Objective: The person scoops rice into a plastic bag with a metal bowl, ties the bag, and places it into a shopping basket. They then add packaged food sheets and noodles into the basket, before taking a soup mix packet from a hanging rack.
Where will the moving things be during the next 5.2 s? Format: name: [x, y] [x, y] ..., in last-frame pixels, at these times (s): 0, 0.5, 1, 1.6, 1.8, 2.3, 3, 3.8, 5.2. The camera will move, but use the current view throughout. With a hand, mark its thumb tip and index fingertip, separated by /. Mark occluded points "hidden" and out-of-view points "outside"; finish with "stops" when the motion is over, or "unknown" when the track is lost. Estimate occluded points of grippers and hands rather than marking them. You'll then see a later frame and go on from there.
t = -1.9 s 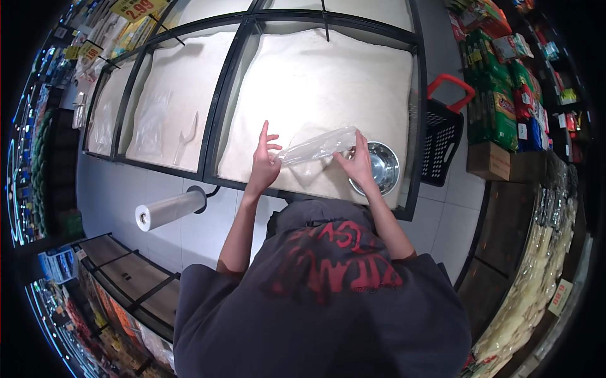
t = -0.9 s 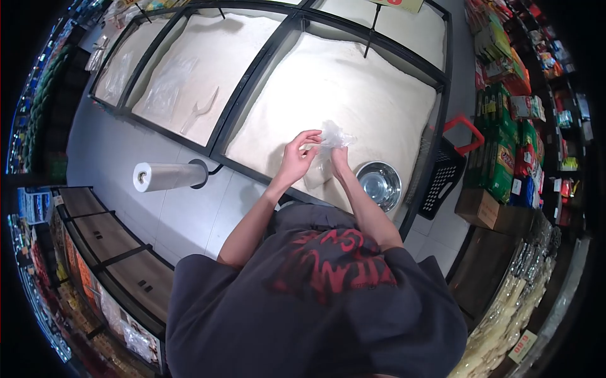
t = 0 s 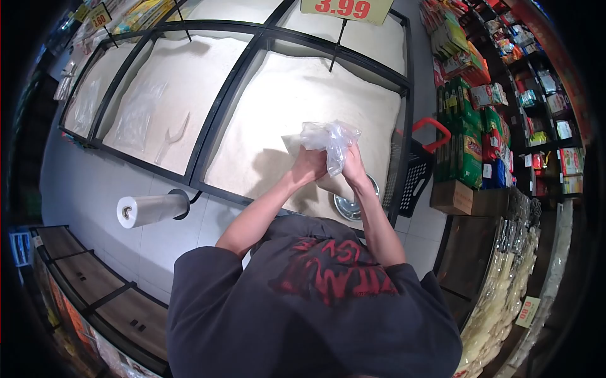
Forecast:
clear plastic bag: [327, 145] [351, 150] [355, 179] [386, 172] [384, 154] [364, 170] [360, 165] [360, 165] [368, 164]
left hand: [331, 158]/[332, 149] [338, 151]/[346, 144] [351, 157]/[350, 153] [376, 145]/[371, 142] [381, 138]/[371, 137] [318, 143]/[368, 143] [331, 145]/[350, 141] [332, 182]/[347, 138] [350, 200]/[356, 134]
right hand: [329, 139]/[321, 130] [325, 180]/[334, 152] [334, 177]/[335, 169] [364, 143]/[370, 141] [387, 129]/[379, 132] [402, 118]/[391, 136] [404, 119]/[400, 132] [413, 115]/[410, 131] [413, 110]/[425, 116]

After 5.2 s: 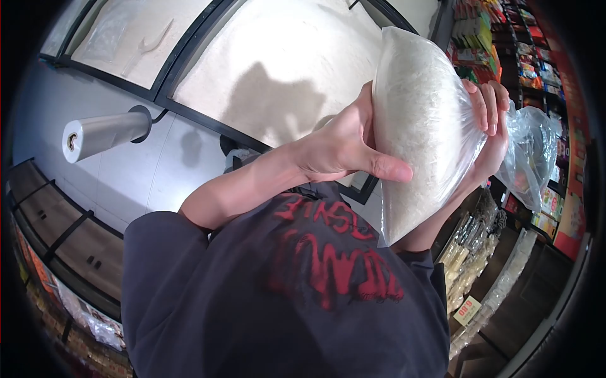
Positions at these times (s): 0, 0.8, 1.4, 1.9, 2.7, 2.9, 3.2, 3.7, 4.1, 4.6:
clear plastic bag: [426, 132] [418, 122] [412, 111] [403, 103] [303, 86] [302, 92] [306, 90] [318, 80] [358, 49] [385, 41]
left hand: [413, 183]/[415, 86] [423, 172]/[400, 80] [427, 154]/[394, 72] [406, 136]/[386, 72] [297, 95]/[287, 83] [289, 104]/[285, 96] [268, 102]/[265, 87] [282, 57]/[280, 57] outside outside
right hand: [496, 98]/[506, 112] [490, 84]/[493, 101] [476, 77]/[477, 87] [465, 75]/[466, 85] [304, 102]/[302, 100] [311, 118]/[313, 112] [323, 116]/[336, 109] [362, 84]/[360, 87] [431, 64]/[427, 66] [453, 65]/[452, 63]

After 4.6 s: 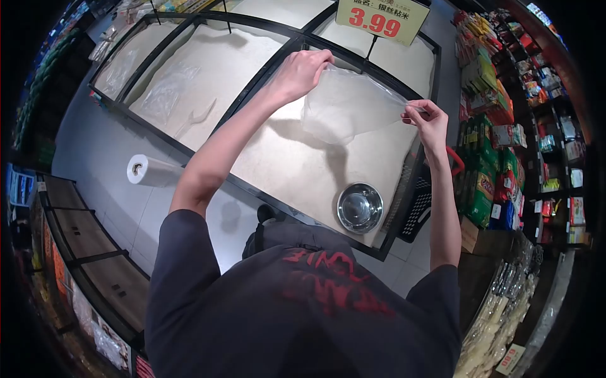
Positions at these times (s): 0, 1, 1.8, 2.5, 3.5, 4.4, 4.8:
clear plastic bag: [348, 106] [387, 154] [347, 186] [387, 206] hidden hidden hidden
left hand: [325, 68]/[330, 62] [346, 174]/[359, 153] [335, 166]/[348, 180] [397, 188]/[403, 194] [360, 229]/[361, 228] [300, 223]/[302, 222] [253, 210]/[254, 209]
right hand: [408, 106]/[408, 105] [376, 182]/[376, 165] [336, 214]/[336, 198] [384, 203]/[390, 191] [425, 234]/[419, 241] [423, 218]/[425, 216] [378, 210]/[377, 206]

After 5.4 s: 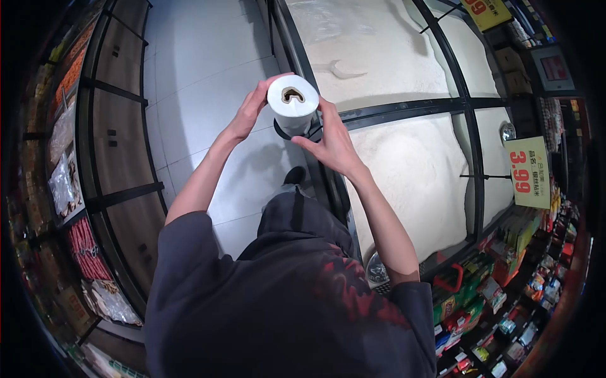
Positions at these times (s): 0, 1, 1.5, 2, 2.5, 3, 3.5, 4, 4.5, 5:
clear plastic bag: hidden hidden [339, 131] [395, 150] [399, 152] [383, 150] [403, 196] [436, 245] [444, 266] [441, 242]
roll of plastic bags: [293, 106] [293, 102] [289, 108] [301, 107] [297, 109] [299, 115] [306, 109] [291, 111] stops
left hand: [263, 80]/[289, 76] [305, 80]/[294, 72] [307, 89]/[305, 81] [331, 99]/[319, 83] [320, 97]/[313, 89] [331, 97]/[326, 97] [336, 97]/[336, 89] [414, 239]/[425, 230] [463, 257]/[457, 258] [485, 215]/[481, 219]
right hand: [300, 131]/[312, 100] [309, 113]/[319, 96] [367, 132]/[365, 125] [445, 158]/[441, 155] [440, 156]/[479, 151] [357, 131]/[356, 131] [444, 218]/[432, 220] [465, 250]/[447, 247] [428, 281]/[433, 273] [408, 271]/[407, 264]

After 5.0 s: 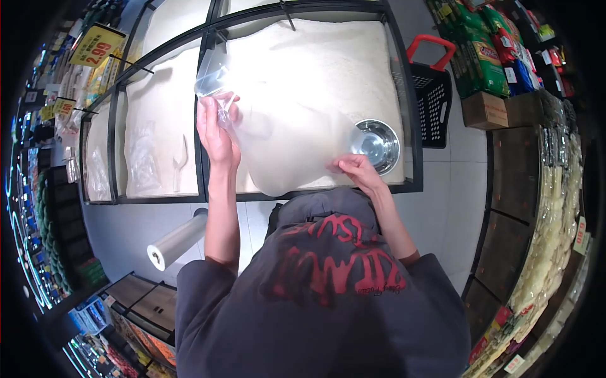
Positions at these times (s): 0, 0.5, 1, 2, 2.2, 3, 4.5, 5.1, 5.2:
clear plastic bag: [275, 137] [338, 164] [334, 168] [332, 175] [328, 172] [318, 154] [294, 109] [297, 141] [298, 140]
left hand: [209, 100]/[222, 97] [333, 158]/[323, 151] [319, 157]/[317, 155] [312, 155]/[309, 153] [312, 157]/[312, 156] [279, 142]/[274, 142] [246, 138]/[245, 105] [274, 145]/[284, 119] [271, 146]/[282, 121]
right hand: [339, 162]/[332, 160] [334, 140]/[334, 143] [325, 143]/[324, 146] [316, 150]/[318, 150] [317, 152]/[321, 153] [362, 124]/[366, 115] [342, 141]/[334, 134] [377, 161]/[374, 159] [385, 153]/[386, 146]

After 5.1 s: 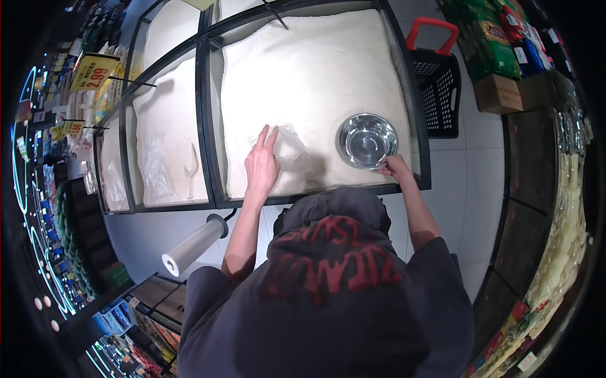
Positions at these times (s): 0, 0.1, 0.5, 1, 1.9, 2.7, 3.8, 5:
clear plastic bag: [289, 151] [290, 149] [289, 147] [293, 132] [285, 129] [272, 149] [270, 156] [291, 141]
metal bowl: [367, 141] [370, 137] [340, 122] [354, 140] [346, 134] [315, 136] [299, 111] [347, 142]
left hand: [266, 157]/[274, 130] [263, 158]/[273, 131] [271, 163]/[277, 129] [277, 149]/[265, 117] [310, 149]/[310, 107] [306, 160]/[276, 120] [271, 176]/[238, 148] [273, 164]/[249, 120]
right hand: [382, 158]/[379, 156] [388, 150]/[390, 143] [361, 140]/[365, 121] [373, 157]/[372, 155] [362, 160]/[360, 153] [340, 142]/[336, 113] [335, 125]/[325, 90] [364, 155]/[365, 147]

